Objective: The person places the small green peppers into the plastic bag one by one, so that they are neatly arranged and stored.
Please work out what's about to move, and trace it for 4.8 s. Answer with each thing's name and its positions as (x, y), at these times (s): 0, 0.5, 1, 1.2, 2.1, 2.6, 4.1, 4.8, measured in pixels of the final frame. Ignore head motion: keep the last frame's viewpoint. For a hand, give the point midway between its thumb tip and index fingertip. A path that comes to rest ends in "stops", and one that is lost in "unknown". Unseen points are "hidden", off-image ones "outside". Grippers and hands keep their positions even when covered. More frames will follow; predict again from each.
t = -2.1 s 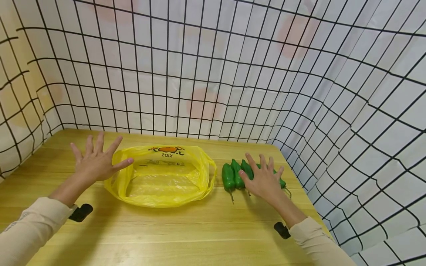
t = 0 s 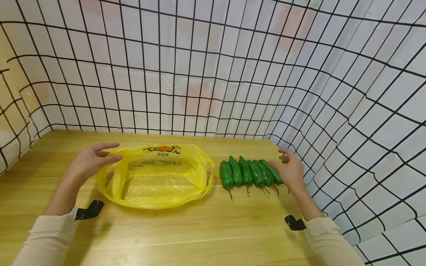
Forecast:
small green pepper: (272, 172) (272, 172) (272, 172) (272, 172) (272, 172) (270, 171) (268, 162) (250, 151)
right hand: (276, 155) (279, 158) (278, 163) (278, 164) (276, 169) (277, 171) (275, 162) (259, 152)

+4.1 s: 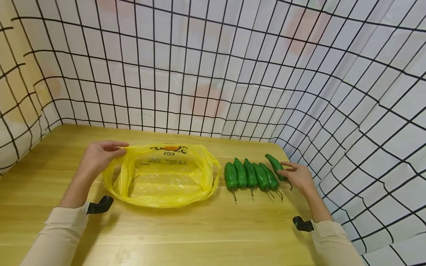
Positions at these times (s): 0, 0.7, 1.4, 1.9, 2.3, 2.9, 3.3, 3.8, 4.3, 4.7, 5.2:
small green pepper: (277, 166) (261, 155) (236, 149) (220, 146) (207, 147) (188, 158) (179, 164) (169, 165) (163, 164) (155, 166) (152, 169)
right hand: (281, 166) (266, 155) (242, 150) (226, 147) (213, 148) (195, 159) (185, 165) (175, 165) (167, 164) (159, 166) (157, 168)

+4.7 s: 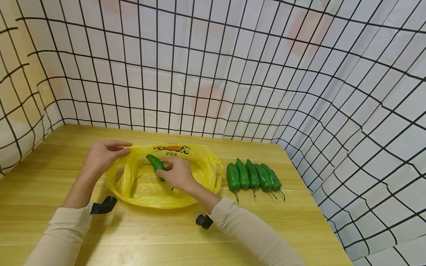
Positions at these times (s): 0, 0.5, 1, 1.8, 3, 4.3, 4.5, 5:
small green pepper: (157, 166) (155, 169) (153, 172) (150, 173) stops
right hand: (162, 166) (159, 168) (156, 170) (153, 172) (151, 174) (173, 163) (182, 161) (208, 163)

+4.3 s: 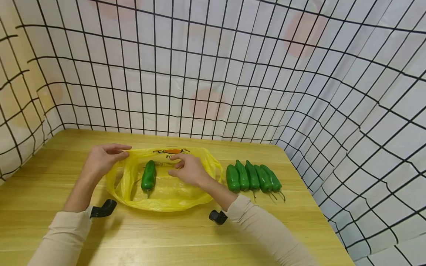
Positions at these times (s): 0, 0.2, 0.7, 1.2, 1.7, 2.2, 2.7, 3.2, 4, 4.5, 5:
right hand: (172, 165) (181, 163) (207, 165) (233, 161) (253, 159) (266, 161) (275, 168) (276, 172) (274, 176) stops

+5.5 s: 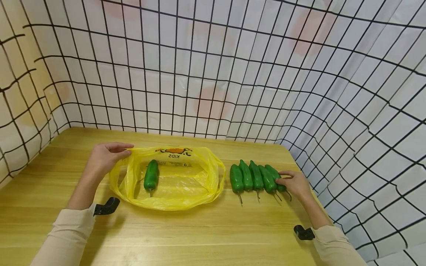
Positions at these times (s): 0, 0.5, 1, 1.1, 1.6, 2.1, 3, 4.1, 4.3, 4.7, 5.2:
small green pepper: (276, 177) (276, 173) (276, 169) (276, 168) (273, 164) (261, 161) (237, 155) (207, 161) (202, 163) (191, 165) (180, 167)
right hand: (279, 176) (280, 173) (280, 169) (280, 168) (276, 163) (265, 160) (242, 156) (210, 160) (206, 163) (195, 164) (184, 165)

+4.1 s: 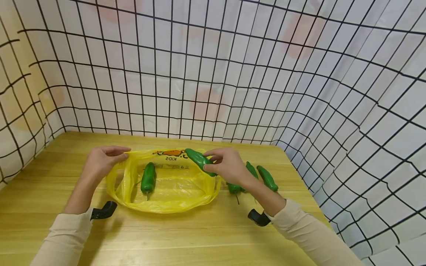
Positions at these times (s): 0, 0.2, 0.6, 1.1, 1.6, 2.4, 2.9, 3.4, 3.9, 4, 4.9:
small green pepper: (202, 161) (197, 163) (187, 166) (176, 168) (171, 166) (163, 171) (164, 174) (163, 177) (162, 178) stops
right hand: (206, 162) (202, 164) (191, 166) (180, 167) (175, 166) (166, 169) (167, 170) (166, 173) (165, 175) (164, 176) (162, 178)

